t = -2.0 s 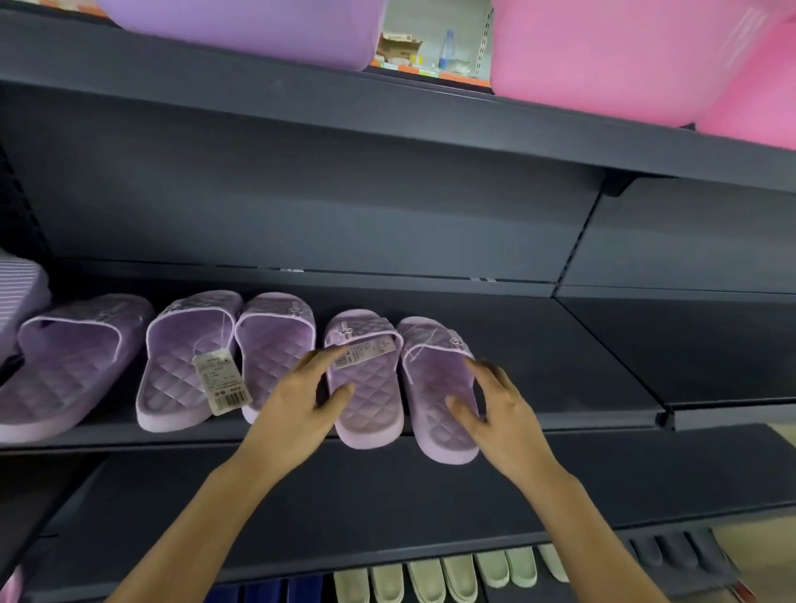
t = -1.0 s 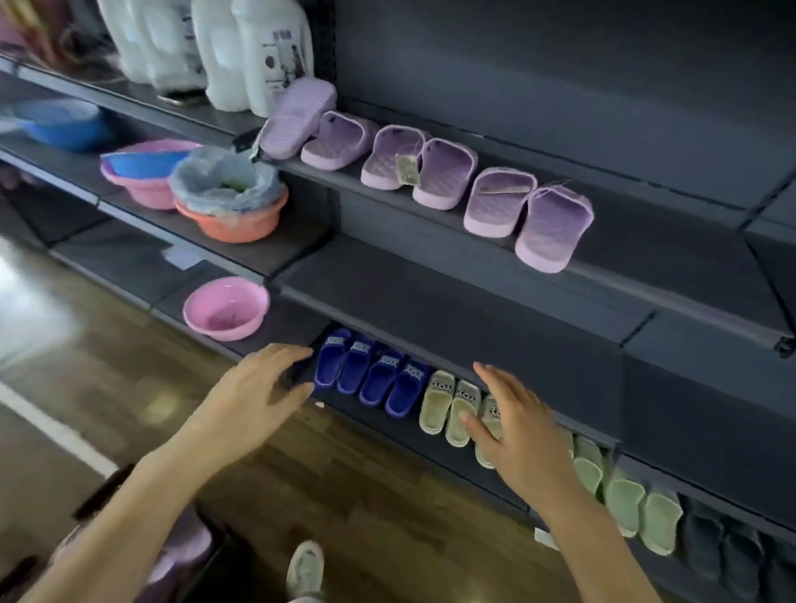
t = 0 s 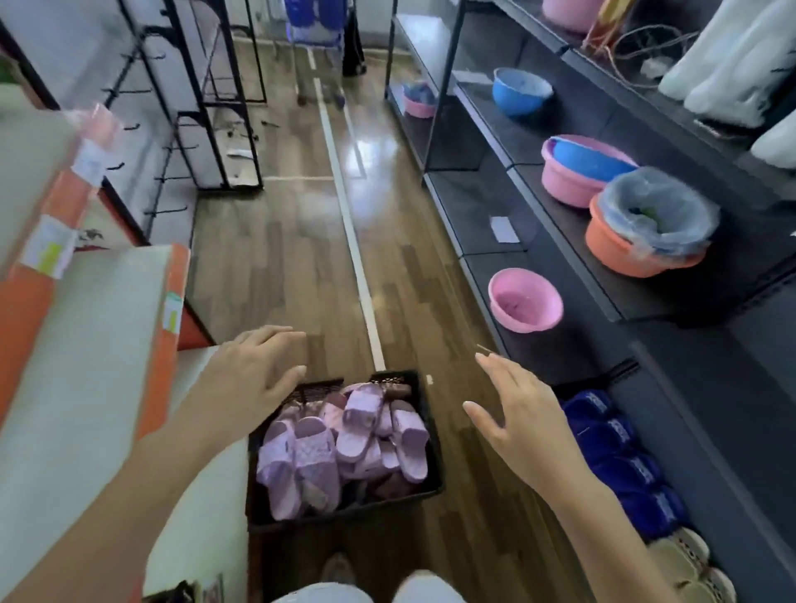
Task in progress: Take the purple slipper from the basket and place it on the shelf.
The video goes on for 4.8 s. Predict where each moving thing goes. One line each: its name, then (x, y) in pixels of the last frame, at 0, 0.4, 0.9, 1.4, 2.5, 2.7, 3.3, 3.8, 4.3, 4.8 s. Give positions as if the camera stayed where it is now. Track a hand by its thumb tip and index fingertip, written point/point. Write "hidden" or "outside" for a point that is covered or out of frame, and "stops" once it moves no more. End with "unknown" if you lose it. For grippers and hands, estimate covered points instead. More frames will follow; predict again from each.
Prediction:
purple quilted slipper: (279, 470) (279, 470) (279, 470) (279, 470) (287, 478) (294, 480) (297, 423) (333, 375) (477, 372) (788, 525)
purple quilted slipper: (317, 464) (317, 464) (317, 464) (317, 464) (331, 447) (345, 450) (373, 429) (424, 414) (587, 453) outside
left hand: (308, 365)/(304, 345) (246, 406)/(246, 381) (258, 454)/(255, 443) (268, 479)/(266, 481) (287, 484)/(280, 490) (285, 481)/(278, 485) (286, 422)/(276, 424) (310, 377)/(300, 371) (456, 373)/(438, 352) (755, 504)/(775, 496)
right hand: (461, 400)/(473, 349) (379, 394)/(379, 355) (342, 430)/(343, 408) (324, 451)/(330, 439) (325, 448)/(341, 437) (336, 449)/(353, 437) (362, 427)/(387, 404) (410, 415)/(441, 378) (584, 459)/(633, 432) outside

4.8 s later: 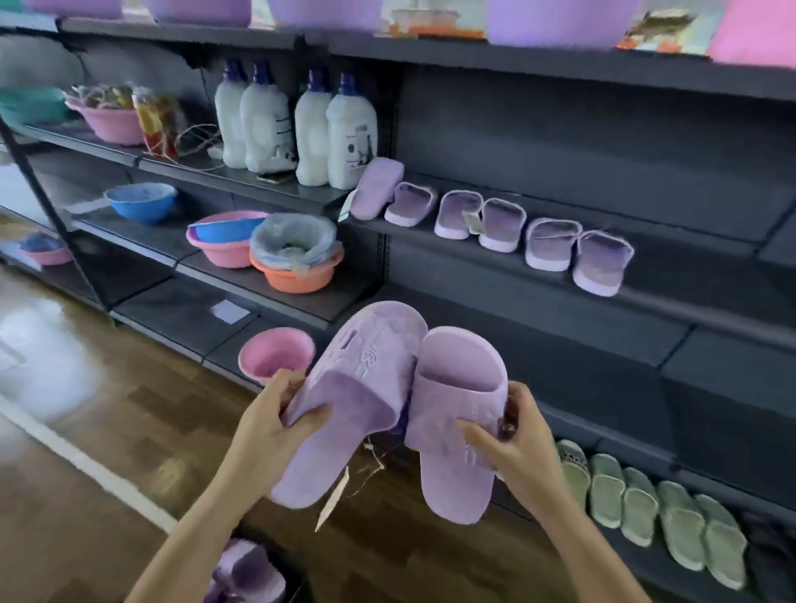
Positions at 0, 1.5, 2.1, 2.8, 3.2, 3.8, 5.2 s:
purple quilted slipper: (352, 400) (683, 286) (676, 265) (670, 268) (670, 268) (670, 268) hidden
purple quilted slipper: (456, 421) (775, 319) (736, 302) (738, 293) (738, 293) (738, 293) hidden
left hand: (327, 406)/(320, 395) (662, 275)/(658, 273) (667, 272)/(672, 265) (667, 269)/(672, 250) (619, 277)/(627, 258) (561, 330)/(564, 301) outside
right hand: (453, 423)/(479, 394) (795, 295)/outside (755, 254)/(758, 262) (746, 280)/(768, 263) (742, 320)/(766, 301) (767, 380)/(766, 352) (239, 468)/(231, 421)

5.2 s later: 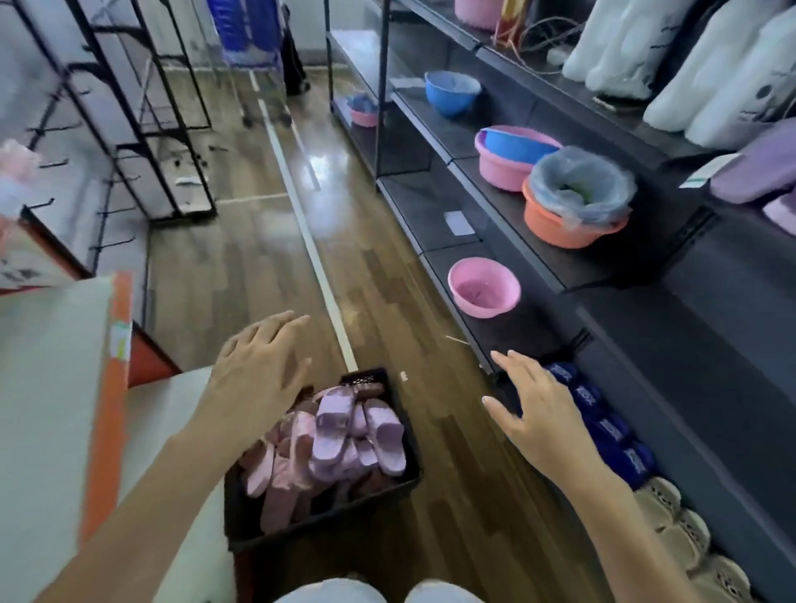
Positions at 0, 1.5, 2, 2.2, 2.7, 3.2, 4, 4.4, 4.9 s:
purple quilted slipper: (332, 424) (332, 424) (334, 427) (333, 428) (332, 443) (331, 416) (354, 384) (482, 373) outside
purple quilted slipper: (386, 435) (386, 435) (382, 434) (382, 434) (373, 431) (370, 415) (421, 391) (574, 406) outside
left hand: (304, 366)/(304, 324) (332, 406)/(321, 398) (348, 409)/(322, 413) (344, 413)/(318, 411) (340, 427)/(318, 423) (340, 394)/(315, 390) (373, 353)/(349, 336) (531, 354)/(487, 314) outside
right hand: (481, 393)/(490, 345) (383, 415)/(388, 401) (365, 430)/(382, 407) (368, 431)/(378, 408) (370, 432)/(373, 412) (369, 415)/(378, 386) (413, 391)/(430, 343) (552, 397)/(592, 344) outside

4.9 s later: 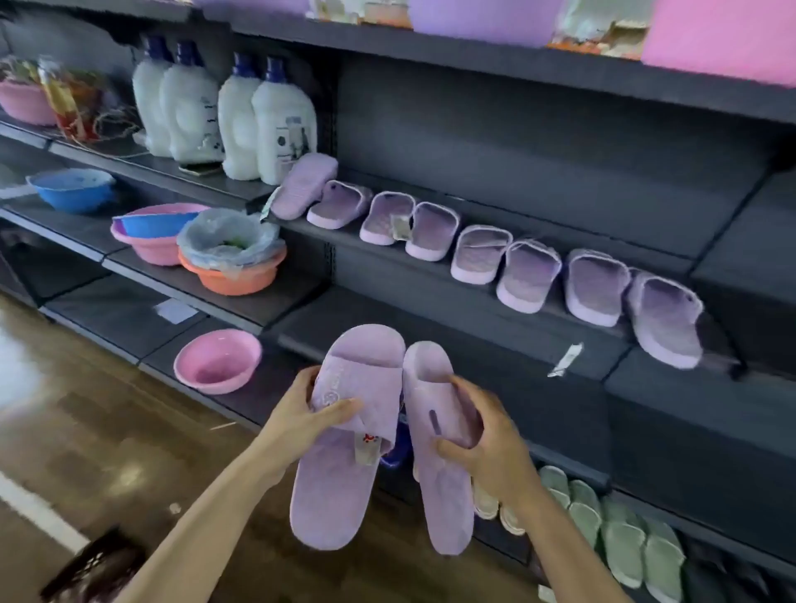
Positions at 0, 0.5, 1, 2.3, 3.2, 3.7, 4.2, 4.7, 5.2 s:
purple quilted slipper: (347, 434) (567, 446) (690, 393) (746, 358) (760, 345) (760, 345) hidden hidden hidden
purple quilted slipper: (439, 444) (687, 510) outside outside outside hidden hidden hidden hidden
left hand: (369, 405)/(341, 365) (625, 419)/(592, 379) (760, 348)/(741, 335) (784, 304)/(782, 312) (717, 341)/(684, 315) (461, 409)/(448, 367) (168, 523)/(136, 493) outside outside
right hand: (426, 435)/(446, 373) (670, 501)/(713, 446) (795, 434)/outside outside outside/(788, 342) (566, 379)/(558, 338) (303, 418)/(280, 374) (63, 466)/(27, 429) outside

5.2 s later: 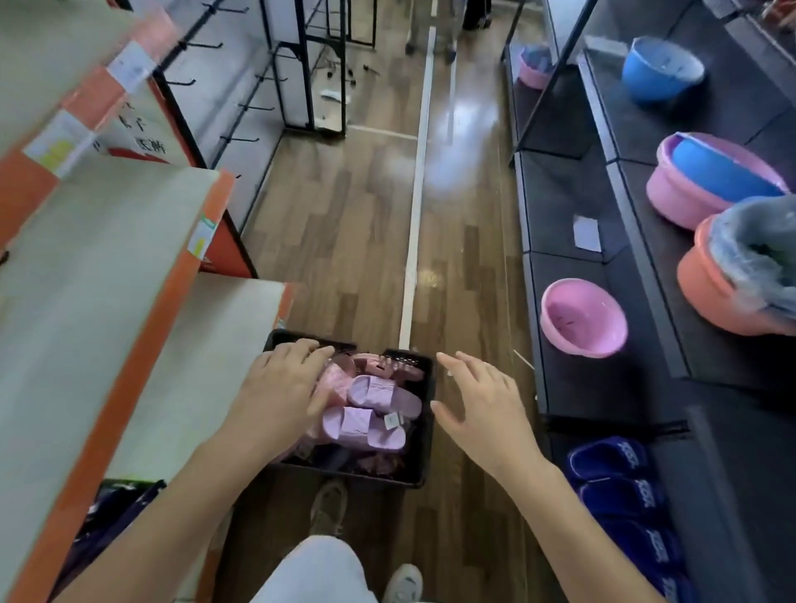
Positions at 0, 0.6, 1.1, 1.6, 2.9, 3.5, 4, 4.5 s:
purple quilted slipper: (363, 428) (363, 428) (363, 428) (361, 431) (329, 361) (405, 342) (608, 557) outside
purple quilted slipper: (383, 397) (383, 397) (383, 397) (382, 400) (409, 356) (508, 392) outside hidden
left hand: (325, 391)/(321, 371) (312, 407)/(317, 382) (323, 422)/(322, 414) (347, 425)/(345, 421) (319, 357)/(335, 346) (399, 334)/(418, 331) (637, 562)/(647, 536) unknown
right hand: (428, 394)/(435, 344) (392, 374)/(399, 353) (389, 406)/(395, 400) (382, 400)/(385, 395) (408, 357)/(416, 349) (511, 406)/(530, 402) outside unknown

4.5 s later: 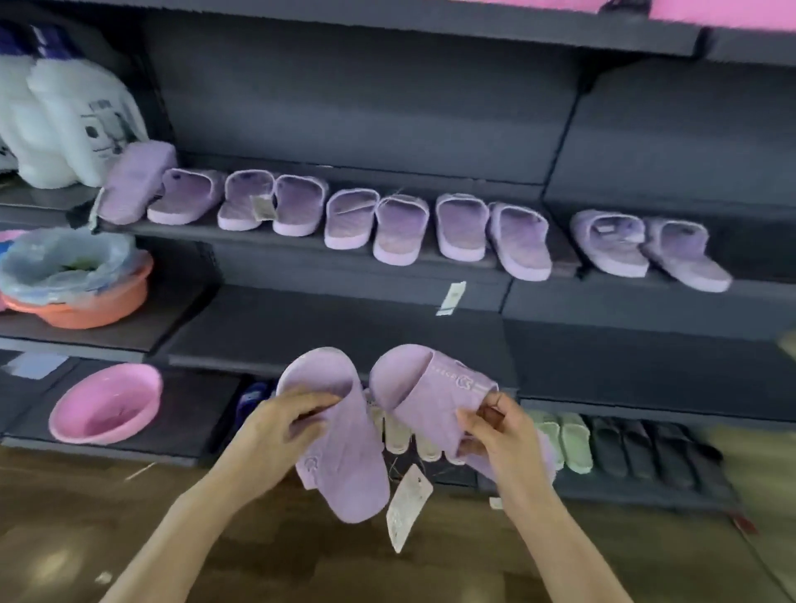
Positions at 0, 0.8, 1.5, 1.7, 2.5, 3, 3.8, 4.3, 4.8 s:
purple quilted slipper: (335, 433) (643, 331) (770, 263) outside (733, 255) (751, 250) outside hidden hidden
purple quilted slipper: (453, 407) (769, 345) outside outside outside outside outside hidden hidden
left hand: (326, 414)/(353, 397) (628, 324)/(675, 305) (754, 236)/(795, 226) (784, 220)/outside (728, 209)/(721, 210) (746, 213)/(725, 204) (710, 287)/(657, 274) (571, 381)/(518, 371) (462, 543)/(407, 542)
right hand: (457, 412)/(462, 405) (760, 363)/(775, 361) outside outside (791, 236)/(783, 237) outside (783, 299)/(778, 263) (623, 334)/(599, 292) (502, 381)/(439, 363)

